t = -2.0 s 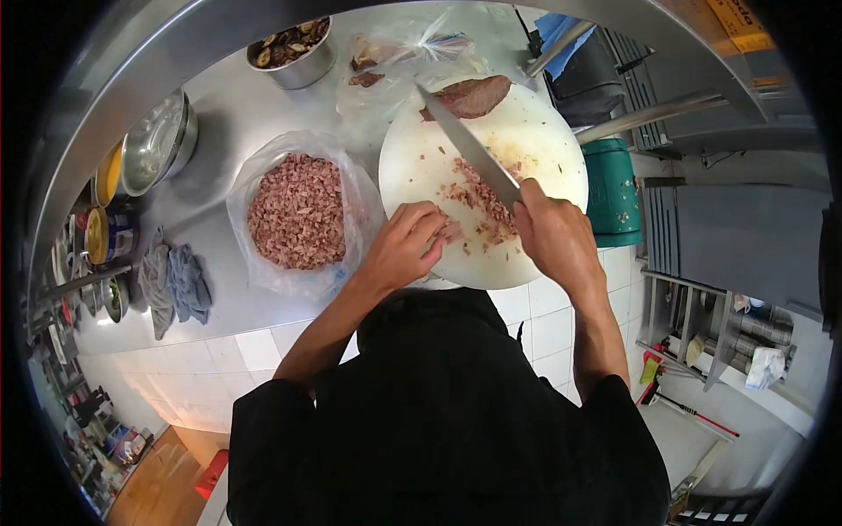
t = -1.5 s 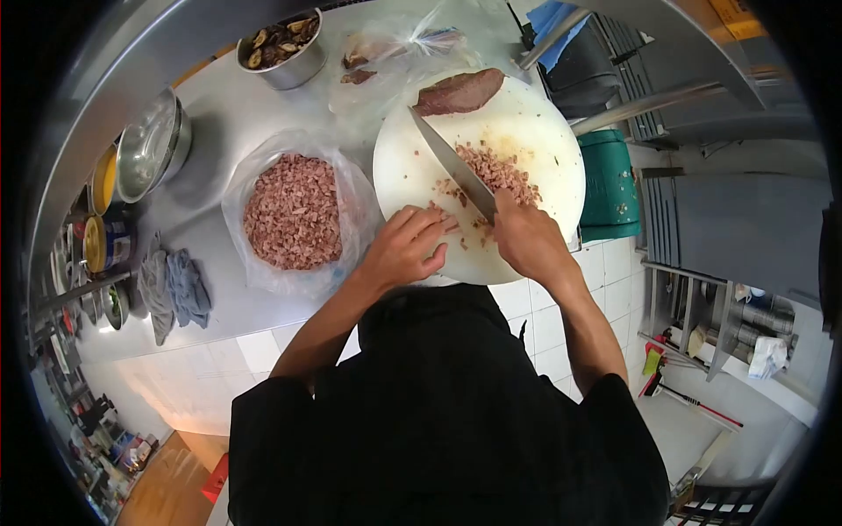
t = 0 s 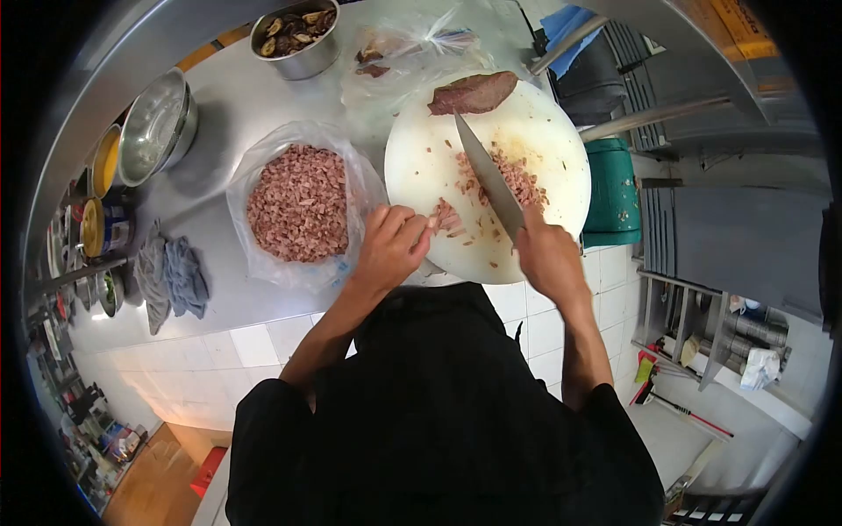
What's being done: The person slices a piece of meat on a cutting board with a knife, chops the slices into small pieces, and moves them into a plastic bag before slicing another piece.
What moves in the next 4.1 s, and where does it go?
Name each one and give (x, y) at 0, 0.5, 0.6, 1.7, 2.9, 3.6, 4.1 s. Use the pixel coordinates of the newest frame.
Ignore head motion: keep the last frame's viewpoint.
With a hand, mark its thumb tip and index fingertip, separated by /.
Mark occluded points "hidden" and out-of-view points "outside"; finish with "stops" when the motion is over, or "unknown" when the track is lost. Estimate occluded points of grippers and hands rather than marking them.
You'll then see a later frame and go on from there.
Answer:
large kitchen knife: (496, 189) (486, 184) (491, 175) (419, 209) (445, 202) (568, 202) (588, 193)
small pile of diced meat: (510, 181) (510, 181) (510, 181) (510, 181) (510, 181) (518, 205) (517, 202)
left hand: (427, 228)/(426, 221) (428, 228)/(428, 221) (426, 231)/(427, 225) (373, 279)/(372, 275) (384, 247)/(376, 229) (497, 255)/(489, 163) (499, 245)/(466, 165)
right hand: (523, 231)/(530, 221) (529, 218)/(538, 214) (529, 224)/(538, 217) (470, 249)/(471, 233) (480, 248)/(486, 238) (589, 260)/(591, 238) (600, 228)/(601, 233)

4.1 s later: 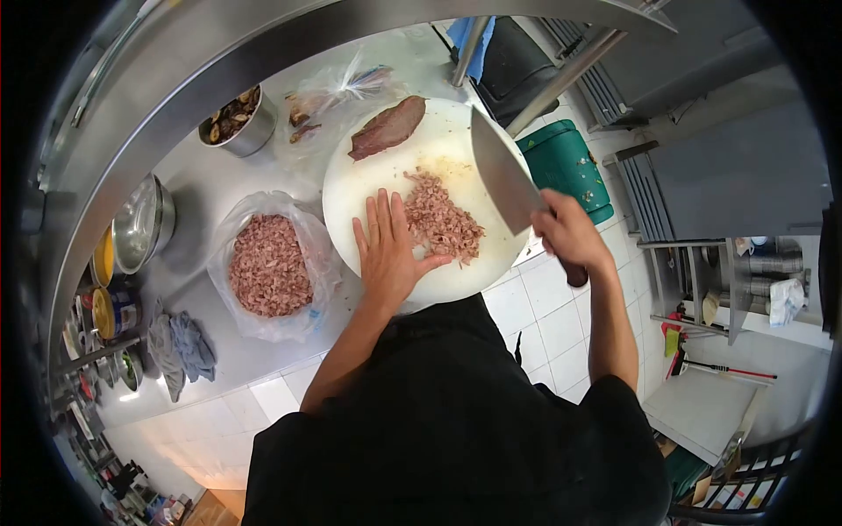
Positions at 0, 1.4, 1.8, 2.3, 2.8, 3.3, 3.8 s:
large kitchen knife: (516, 187) (542, 256) (492, 244) (491, 247) (309, 270) (473, 157) (524, 245)
small pile of diced meat: (441, 218) (448, 215) (434, 212) (432, 203) (261, 259) (414, 207) (441, 219)
left hand: (446, 262)/(391, 197) (458, 245)/(429, 180) (494, 245)/(482, 192) (488, 225)/(490, 206) (272, 254)/(262, 239) (265, 237)/(233, 212) (455, 253)/(419, 185)
right hand: (537, 217)/(542, 222) (568, 274)/(572, 292) (507, 264)/(527, 274) (508, 258)/(525, 266) (334, 259)/(350, 245) (523, 173)/(524, 164) (565, 269)/(569, 263)

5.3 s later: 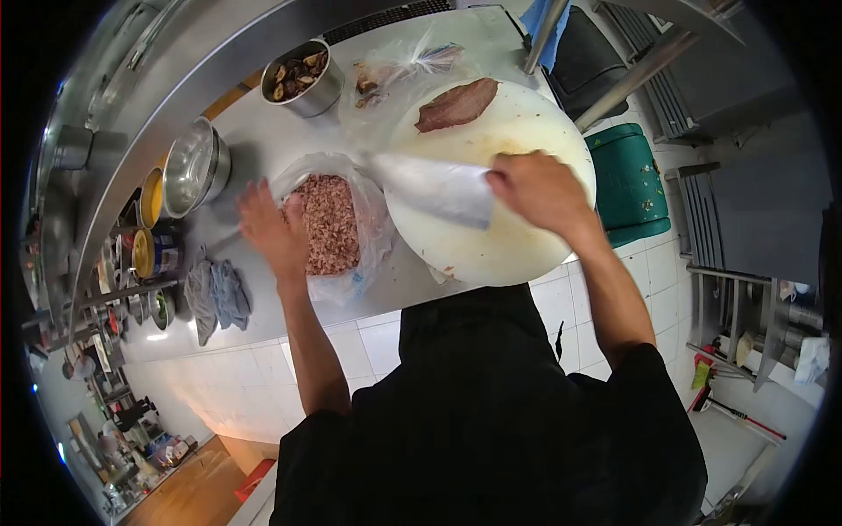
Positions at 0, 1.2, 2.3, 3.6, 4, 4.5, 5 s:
large kitchen knife: (450, 187) (554, 208) (549, 243) (505, 213) (552, 206) (568, 203) (560, 204)
slab of cooked meat: (457, 105) (457, 105) (457, 105) (457, 105) (457, 105) (466, 110) (478, 159)
left hand: (296, 200)/(266, 182) (471, 230)/(420, 178) (494, 221)/(474, 158) (401, 183)/(397, 169) (310, 197)/(313, 185) (453, 126)/(451, 100) (453, 172)/(466, 139)
right hand: (493, 181)/(502, 180) (598, 213)/(604, 226) (592, 255)/(597, 275) (552, 219)/(561, 230) (591, 230)/(590, 248) (597, 237)/(596, 256) (590, 233)/(590, 250)

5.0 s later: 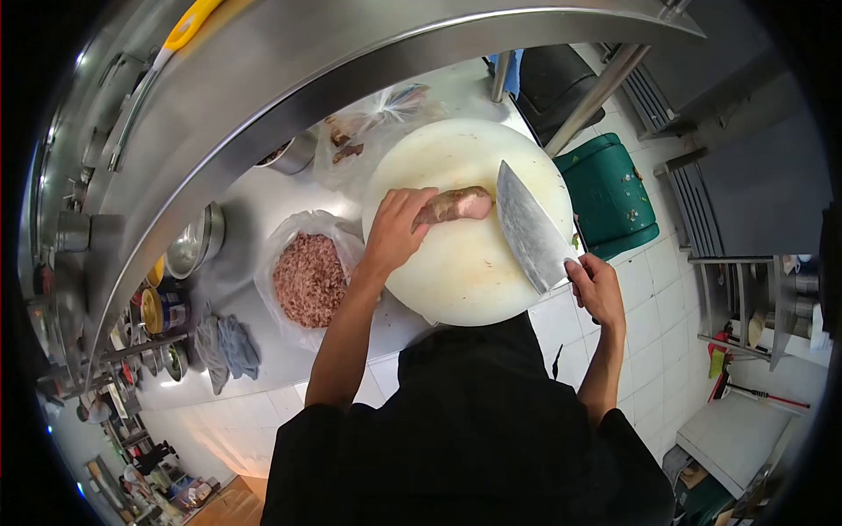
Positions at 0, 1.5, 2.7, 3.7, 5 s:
large kitchen knife: (535, 237) (512, 231) (481, 248) (486, 248) (443, 215)
slab of cooked meat: (449, 206) (442, 229) (443, 241) stops
left hand: (427, 223)/(433, 190) (445, 253)/(448, 231) (448, 267)/(464, 255) (450, 261)/(464, 253) (437, 266)/(452, 252)
right hand: (569, 262)/(571, 278) (542, 276)/(548, 270) (543, 308)/(541, 291) (526, 278)/(527, 266) (488, 252)/(487, 232)

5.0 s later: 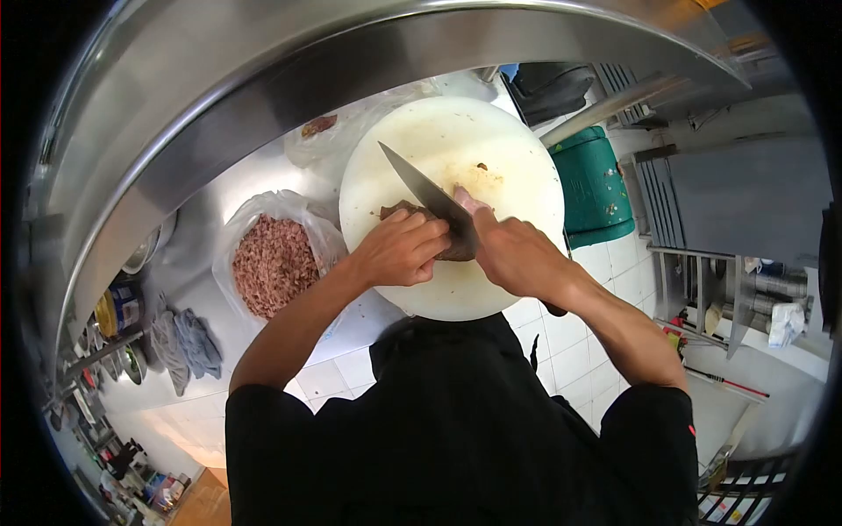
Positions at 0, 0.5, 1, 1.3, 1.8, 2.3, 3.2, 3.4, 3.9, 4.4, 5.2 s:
large kitchen knife: (441, 205) (484, 196) (454, 233) (456, 233) (456, 226) (436, 194) (457, 233) (457, 231) (440, 211) (476, 209) (430, 203)
left hand: (424, 258)/(444, 245) (424, 258)/(442, 245) (414, 258)/(435, 238) (417, 253)/(435, 238) (416, 250)/(431, 239) (415, 251)/(427, 240) (418, 251)/(438, 231) (419, 251)/(438, 231) (420, 249)/(436, 229) stops
right hand: (490, 248)/(488, 226) (511, 236)/(518, 225) (508, 289)/(513, 273) (511, 287)/(516, 272) (497, 269)/(500, 251) (468, 235)/(474, 217) (513, 291)/(513, 273) (514, 286)/(513, 266) (478, 254)/(485, 240) (513, 261)/(521, 249) (475, 252)/(467, 215)

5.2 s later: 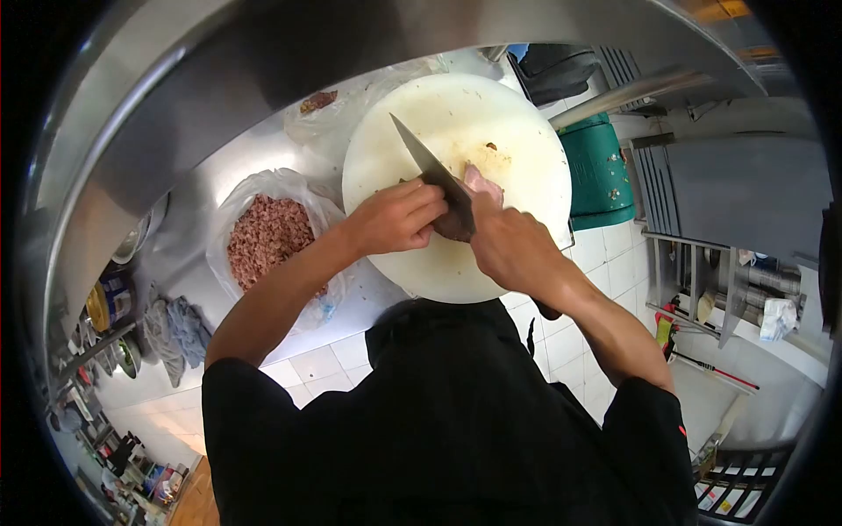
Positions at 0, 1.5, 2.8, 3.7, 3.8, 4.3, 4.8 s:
large kitchen knife: (442, 181) (460, 208) (507, 182) (430, 176) (443, 181) (457, 195) (451, 189)
right hand: (488, 233)/(479, 195) (515, 267)/(516, 249) (540, 245)/(548, 227) (477, 219)/(470, 167) (491, 232)/(483, 188) (488, 248)/(494, 234) (495, 233)/(504, 219)

